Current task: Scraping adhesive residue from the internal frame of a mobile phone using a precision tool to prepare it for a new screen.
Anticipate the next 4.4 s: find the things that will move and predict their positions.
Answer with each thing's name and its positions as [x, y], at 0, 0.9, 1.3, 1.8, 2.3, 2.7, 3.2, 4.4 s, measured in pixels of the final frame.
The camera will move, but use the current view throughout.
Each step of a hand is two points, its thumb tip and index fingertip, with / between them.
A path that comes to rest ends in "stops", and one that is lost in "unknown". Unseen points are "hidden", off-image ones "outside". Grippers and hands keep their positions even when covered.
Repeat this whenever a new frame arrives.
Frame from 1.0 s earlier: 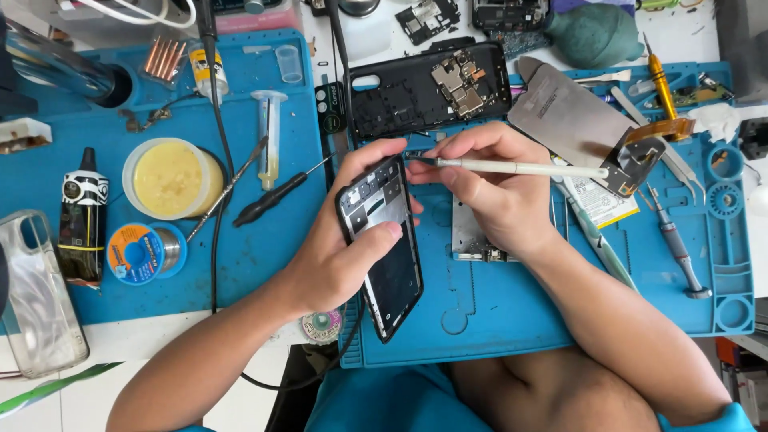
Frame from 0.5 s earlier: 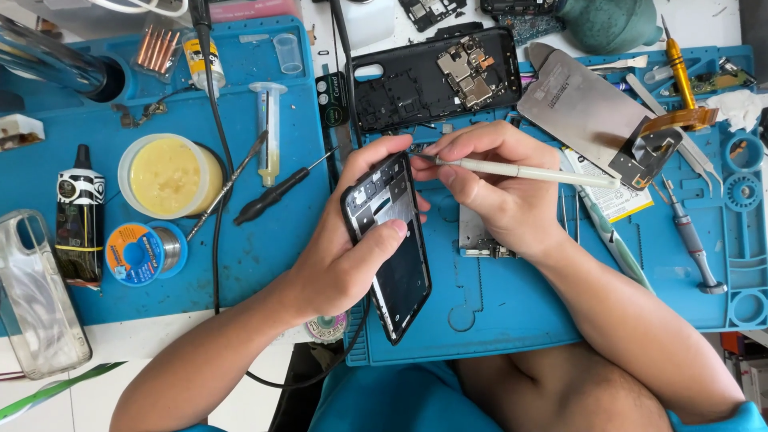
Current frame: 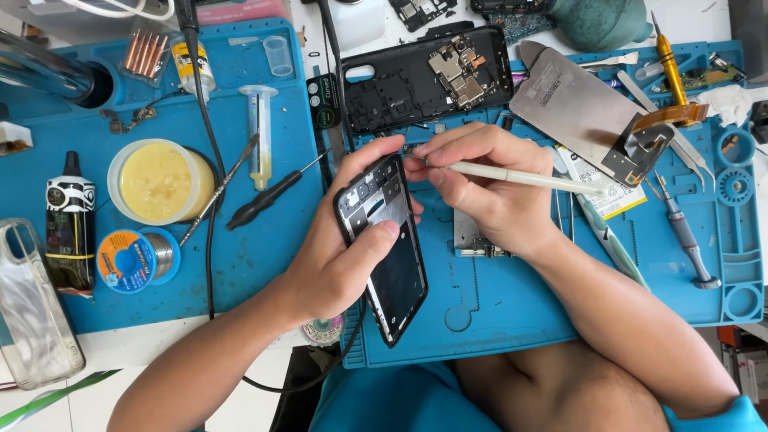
black phone frame: [383, 247] [383, 256] [382, 258] [386, 262] stops
white-handled precision scraper: [510, 175] [510, 218] [512, 218] [519, 220] [527, 218] [524, 220] [518, 231] [525, 225]
left hand: [395, 218]/[402, 143] [378, 225]/[400, 155] [377, 226]/[401, 159] [382, 230]/[405, 164] stops
right hand: [433, 174]/[437, 162] [430, 180]/[439, 189] [433, 184]/[442, 192] [437, 190]/[448, 197] [441, 191]/[446, 194] [438, 192]/[443, 196] [438, 190]/[446, 203] [435, 195]/[441, 199]

